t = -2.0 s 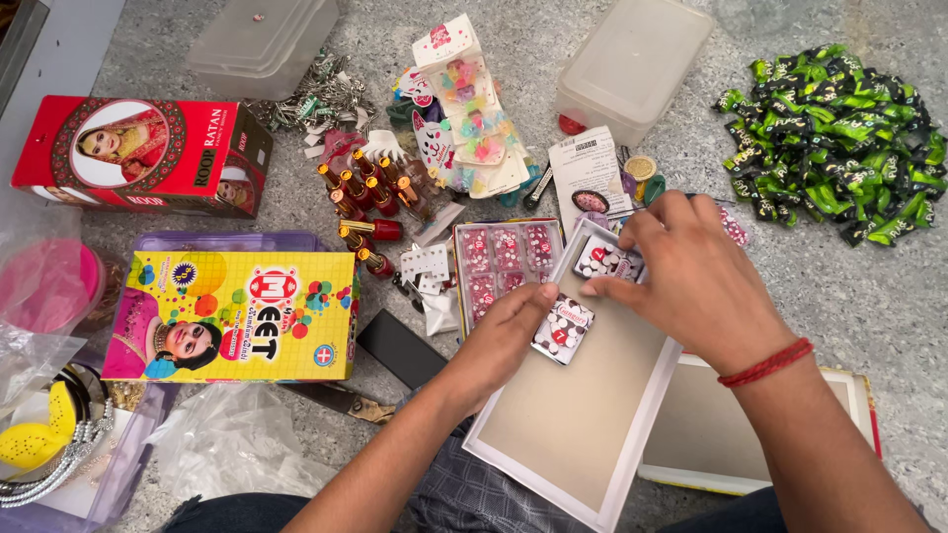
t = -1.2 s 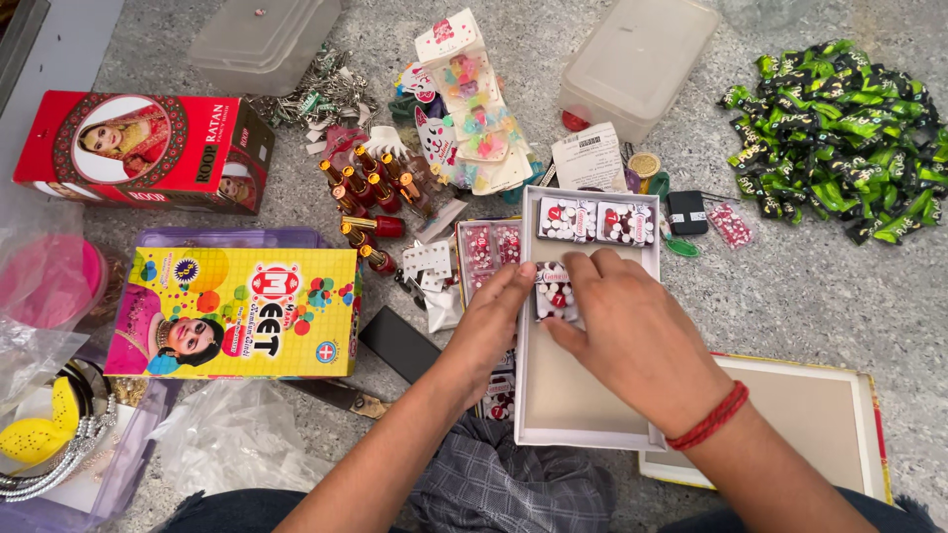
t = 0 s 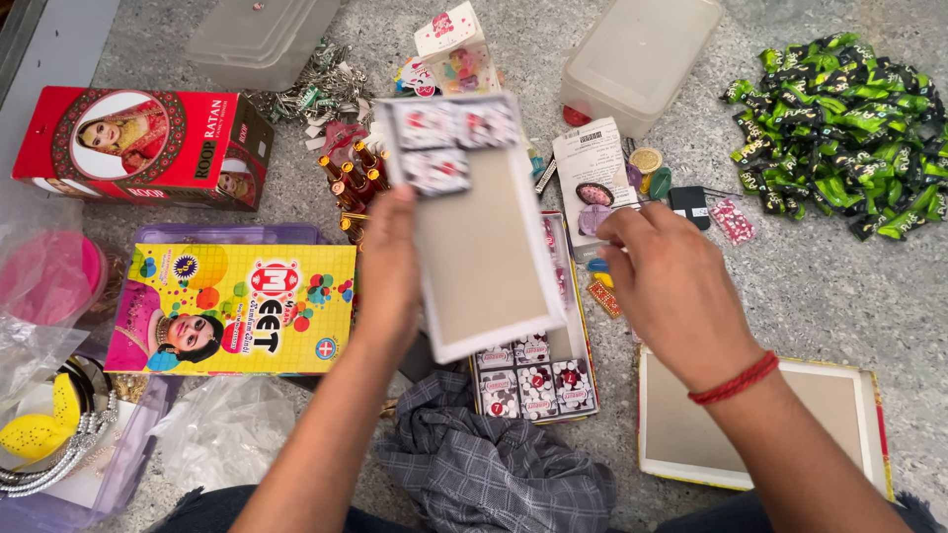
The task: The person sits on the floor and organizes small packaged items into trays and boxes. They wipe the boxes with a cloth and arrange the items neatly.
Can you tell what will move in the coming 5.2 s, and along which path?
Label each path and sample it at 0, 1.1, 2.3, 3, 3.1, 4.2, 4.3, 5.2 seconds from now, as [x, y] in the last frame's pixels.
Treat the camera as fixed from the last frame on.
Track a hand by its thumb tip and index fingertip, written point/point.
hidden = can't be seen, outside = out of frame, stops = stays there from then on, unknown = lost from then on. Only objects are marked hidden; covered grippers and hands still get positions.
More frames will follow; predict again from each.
white cardboard tray: [470, 225] [443, 219] [529, 284] [522, 278] [523, 277] [542, 275] [539, 274] [525, 278]
small white patterned packet: [425, 124] [392, 116] [525, 174] [512, 172] [513, 171] [518, 167] [513, 165] [483, 173]
small white patterned packet: [486, 123] [454, 114] [584, 186] [569, 182] [569, 182] [579, 172] [573, 169] [546, 169]
small white patterned packet: [436, 170] [401, 162] [515, 215] [503, 213] [505, 212] [513, 208] [508, 206] [483, 215]
small white patterned packet: [532, 349] [547, 340] [575, 225] [563, 221] [564, 220] [576, 207] [563, 207] [548, 212]
small patterned packet with black back: [689, 207] [689, 207] [689, 207] [689, 203] [686, 205] [501, 247] [500, 248] [485, 258]
left hand: [403, 190]/[429, 197] [361, 177]/[394, 178] [473, 218]/[500, 230] [464, 217]/[493, 225] [463, 218]/[492, 227] [472, 220]/[501, 227] [468, 218]/[497, 221] [479, 214]/[492, 221]
right hand: [609, 252]/[608, 236] [538, 330]/[564, 322] [639, 215]/[665, 188] [677, 223]/[705, 198] [670, 229]/[709, 208] [524, 274]/[527, 247] [550, 250]/[558, 222] [592, 217]/[575, 199]

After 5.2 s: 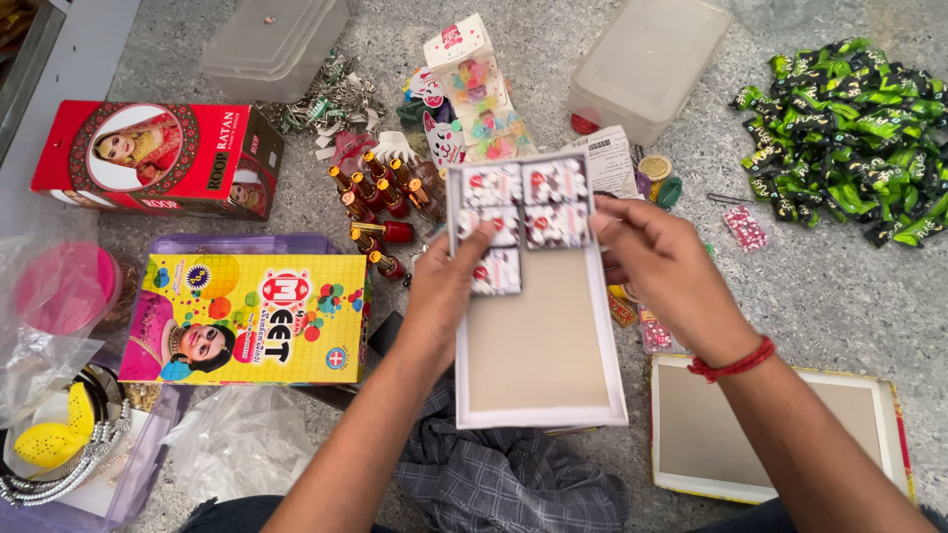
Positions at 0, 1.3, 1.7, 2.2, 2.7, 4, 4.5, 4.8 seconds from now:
white cardboard tray: [533, 289] [474, 246] [528, 287] [534, 289] [533, 288] [444, 235] [446, 233] [464, 238]
small white patterned packet: [490, 185] [406, 155] [482, 184] [490, 184] [487, 183] [362, 159] [365, 156] [385, 159]
small white patterned packet: [552, 181] [464, 136] [541, 180] [549, 180] [548, 177] [417, 126] [420, 123] [441, 128]
small white patterned packet: [490, 227] [416, 193] [480, 225] [487, 225] [485, 224] [378, 196] [381, 193] [400, 197]
small white patterned packet: [555, 225] [480, 177] [545, 221] [554, 222] [552, 218] [437, 162] [440, 161] [459, 165]
small patterned packet with black back: [493, 271] [431, 237] [492, 270] [496, 270] [494, 269] [406, 232] [409, 232] [425, 236]
small white patterned packet: hidden [594, 292] [591, 233] [557, 265] [555, 261] [458, 200] [461, 199] [479, 203]
small white patterned packet: hidden [502, 373] hidden hidden hidden [499, 364] [516, 357] [631, 210]
left hand: [486, 226]/[500, 232] [412, 190]/[429, 198] [506, 237]/[498, 229] [511, 237]/[502, 229] [506, 233]/[500, 225] [389, 190]/[393, 186] [386, 188]/[395, 186] [421, 196]/[419, 191]
right hand: [599, 228]/[582, 210] [590, 300]/[574, 273] [615, 234]/[608, 214] [574, 268]/[604, 244] [568, 285]/[593, 214] [498, 365]/[514, 350] [523, 351]/[538, 350] [643, 205]/[643, 181]

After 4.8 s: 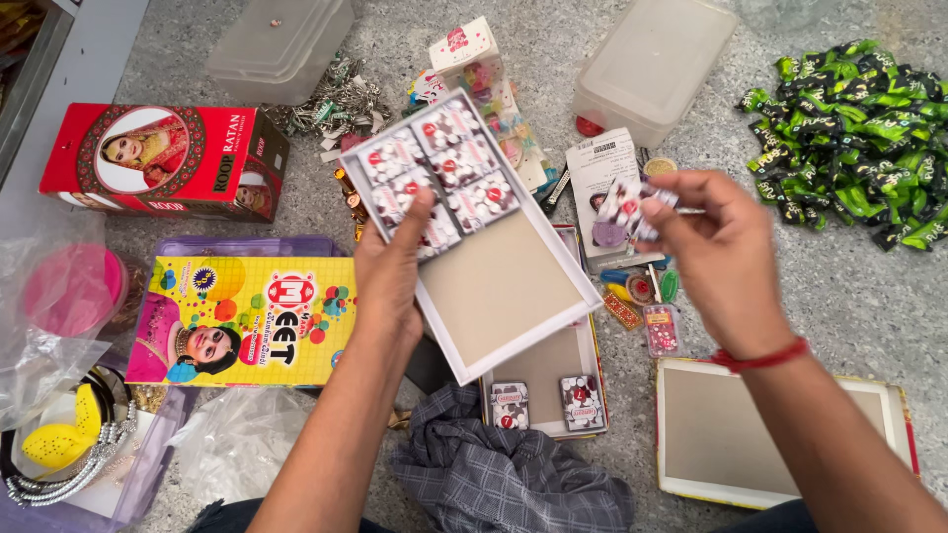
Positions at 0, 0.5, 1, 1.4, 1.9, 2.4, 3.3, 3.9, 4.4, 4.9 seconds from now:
white cardboard tray: [468, 237] [517, 270] [529, 271] [473, 242] [491, 235] [485, 237] [513, 251] [514, 252] [520, 241] [375, 304]
small white patterned packet: [390, 157] [464, 178] [476, 177] [418, 151] [420, 157] [414, 155] [446, 166] [455, 160] [459, 136] [215, 164]
small white patterned packet: [446, 126] [520, 160] [535, 160] [479, 134] [472, 128] [467, 125] [500, 148] [511, 146] [529, 122] [331, 132]
small white patterned packet: [404, 195] [469, 217] [480, 216] [428, 195] [428, 192] [421, 188] [453, 203] [460, 199] [464, 182] [256, 226]
small white patterned packet: [464, 163] [531, 197] [545, 199] [490, 177] [488, 167] [477, 166] [511, 184] [519, 187] [535, 169] [371, 195]
small patterned packet with black back: [430, 234] [486, 258] [494, 257] [445, 237] [445, 228] [438, 228] [469, 241] [472, 239] [474, 225] [296, 286]
small white patterned packet: [483, 201] [544, 237] [554, 242] [501, 219] [509, 209] [495, 209] [530, 229] [536, 232] [548, 219] [411, 253]
small white patterned packet: [637, 209] [504, 305] [503, 303] [458, 281] [474, 279] [453, 280] [490, 291] [491, 294] [489, 300] [322, 398]
small white patterned packet: [581, 401] [581, 401] [581, 401] [581, 401] [581, 401] [582, 404] [581, 252] [560, 267] [570, 363] [399, 465]
left hand: [425, 194]/[423, 190] [484, 227]/[484, 221] [497, 231]/[496, 219] [450, 208]/[442, 195] [436, 201]/[445, 195] [426, 198]/[434, 191] [482, 234]/[468, 205] [483, 234]/[473, 206] [497, 237]/[486, 199] [348, 335]/[316, 238]
right hand: [648, 204]/[648, 180] [527, 319]/[523, 279] [521, 323]/[532, 277] [572, 328]/[582, 319] [602, 422]/[592, 371] [583, 418]/[574, 381] [604, 263]/[596, 232] [577, 292]/[585, 245] [574, 315]/[584, 255] [648, 330]/[633, 315]

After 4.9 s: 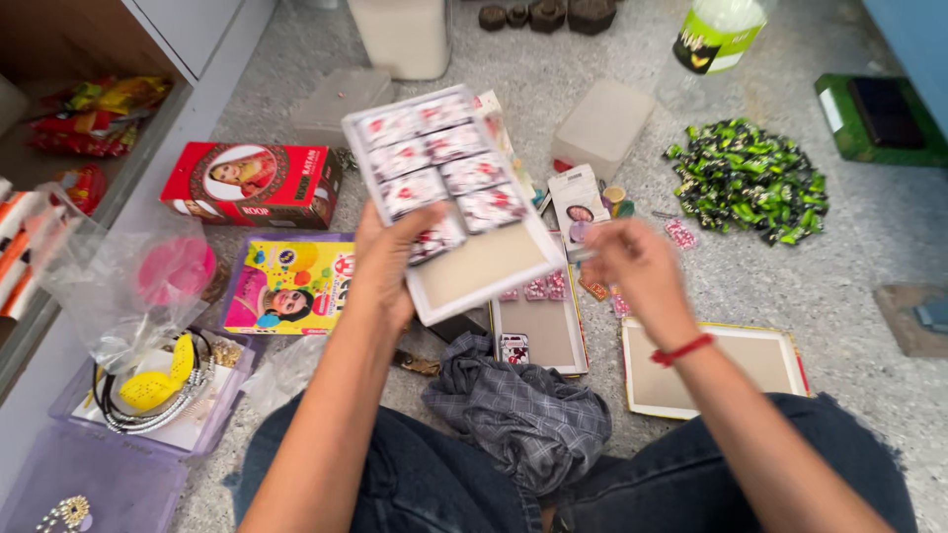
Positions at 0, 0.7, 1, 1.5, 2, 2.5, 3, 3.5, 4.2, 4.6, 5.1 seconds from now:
white cardboard tray: [452, 204] [397, 232] [412, 230] [412, 240] [441, 237] [560, 228] [725, 280] [709, 301] [769, 315] [753, 314] [753, 314]
small white patterned packet: [390, 126] [320, 187] [340, 177] [351, 184] [377, 174] [503, 169] [690, 225] [670, 242] [733, 254] stops
small white patterned packet: [443, 113] [363, 155] [382, 148] [395, 158] [424, 150] [548, 156] [734, 224] [710, 242] [779, 257] [766, 261] [766, 261]
small white patterned packet: [400, 158] [342, 208] [359, 202] [371, 209] [393, 201] [513, 194] [692, 244] [672, 264] [733, 274] stops
small white patterned packet: [456, 144] [384, 175] [403, 172] [414, 183] [439, 178] [559, 182] [736, 245] [715, 265] [782, 281] [775, 282] [766, 284]
small patterned packet with black back: [413, 192] [365, 232] [380, 229] [390, 237] [404, 232] [525, 220] [693, 267] [677, 289] [733, 298] stops
small white patterned packet: [472, 175] [408, 196] [426, 197] [436, 208] [456, 206] [574, 209] [743, 268] [721, 290] [783, 307] [777, 308] [768, 308]
small white patterned packet: [434, 234] [393, 262] [411, 265] [417, 271] [424, 270] [540, 252] [696, 292] [682, 318] [733, 326] stops
small white patterned packet: [490, 209] [430, 222] [445, 226] [456, 237] [470, 240] [590, 239] [750, 295] [729, 318] [785, 335] [779, 334] [771, 333]
small white patterned packet: [512, 349] [527, 342] [563, 214] [437, 299] [442, 303] [556, 283] [698, 319] [687, 347] [732, 354] [723, 353] [723, 353]
left hand: [443, 211]/[420, 175] [377, 232]/[356, 212] [409, 241]/[381, 217] [407, 237]/[391, 220] [414, 236]/[411, 221] [436, 259]/[449, 246] [423, 254]/[430, 254] [432, 255]/[438, 255] [427, 252]/[434, 254] [453, 255]/[459, 257] [478, 294]/[469, 286]
right hand: [598, 236]/[590, 236] [517, 344]/[521, 338] [583, 220]/[583, 213] [447, 289]/[464, 281] [516, 250]/[515, 243] [638, 254]/[627, 253] [781, 309]/[778, 303] [767, 341]/[767, 334] [831, 361]/[846, 362] [745, 299]/[762, 282] [599, 298]/[632, 272]

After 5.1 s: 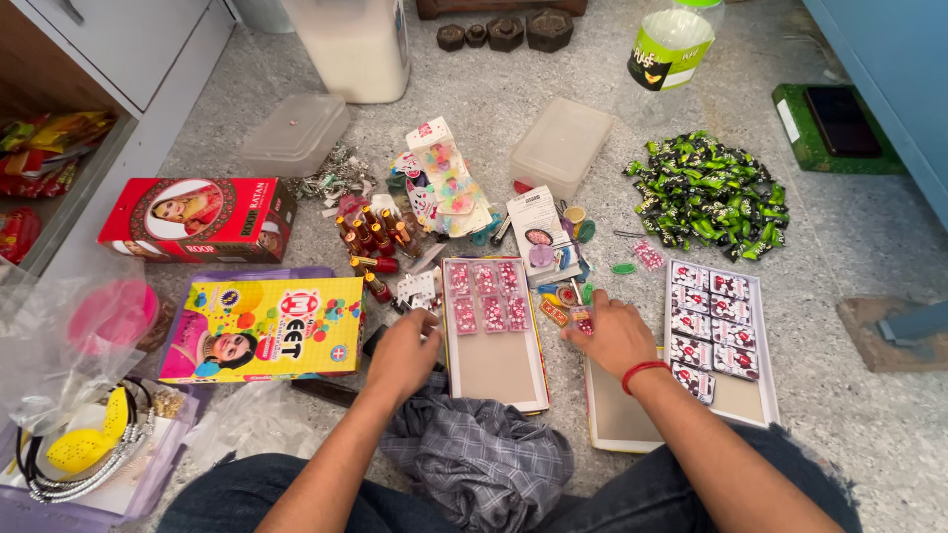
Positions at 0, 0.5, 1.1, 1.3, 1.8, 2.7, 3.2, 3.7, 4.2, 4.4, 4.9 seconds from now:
small clear case of pink beads: [582, 321] [540, 322] [481, 361] [486, 367] [480, 361] [477, 359] [477, 362] stops
small clear case of pink beads: [647, 255] [647, 255] [647, 255] [647, 255] [646, 247] [571, 307] [508, 359] [513, 366] stops
yellow Meet box lid: [262, 329] [262, 329] [262, 329] [262, 329] [262, 329] [262, 329] [262, 329] [262, 329] [284, 329] [287, 328] [277, 328]
left hand: [438, 333]/[430, 323] [456, 365]/[443, 343] [476, 380]/[476, 338] [483, 381]/[480, 349] [473, 376]/[469, 340] [466, 383]/[462, 338] [471, 390]/[465, 337] [388, 305]/[357, 289] [207, 350]/[171, 370] [209, 349]/[174, 370] [181, 355]/[155, 376]
right hand: [565, 332]/[599, 303] [555, 338]/[535, 315] [544, 326]/[527, 304] [604, 273]/[604, 258] [642, 267]/[655, 254] [580, 284]/[578, 290] [524, 364]/[525, 363] [484, 342]/[488, 338] [355, 352]/[378, 342] [349, 345]/[373, 337] [354, 345]/[370, 338]

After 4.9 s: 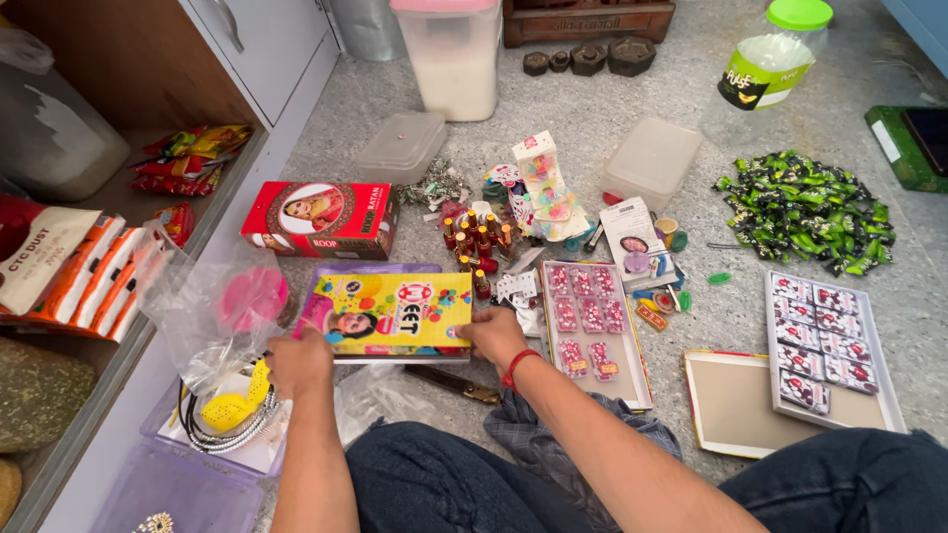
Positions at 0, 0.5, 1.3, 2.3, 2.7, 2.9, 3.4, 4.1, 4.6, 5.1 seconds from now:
yellow Meet box lid: [385, 311] [371, 243] [672, 261] [672, 274] stops
white tray filled with pink and dark bead cases: [393, 352] [389, 318] [389, 312] [527, 279] [485, 266] [475, 267] [489, 279] [511, 298] stops
grey checked cloth: [581, 443] [581, 443] [581, 443] [581, 443] [581, 443] [581, 443] [586, 473] [596, 483] stops
left hand: [305, 328]/[279, 346] [268, 307]/[277, 327] [304, 334]/[313, 334] [410, 276]/[438, 275] [415, 284]/[447, 267] [406, 288]/[438, 269] [414, 289]/[439, 272] [435, 293]/[458, 279] stops
right hand: [456, 330]/[467, 326] [471, 272]/[467, 271] [732, 309]/[734, 306] [635, 284]/[632, 263] [623, 301]/[609, 298] [590, 425]/[586, 392] [586, 467]/[580, 459] [553, 386]/[567, 346] [557, 371]/[564, 349] [565, 356]/[559, 328]

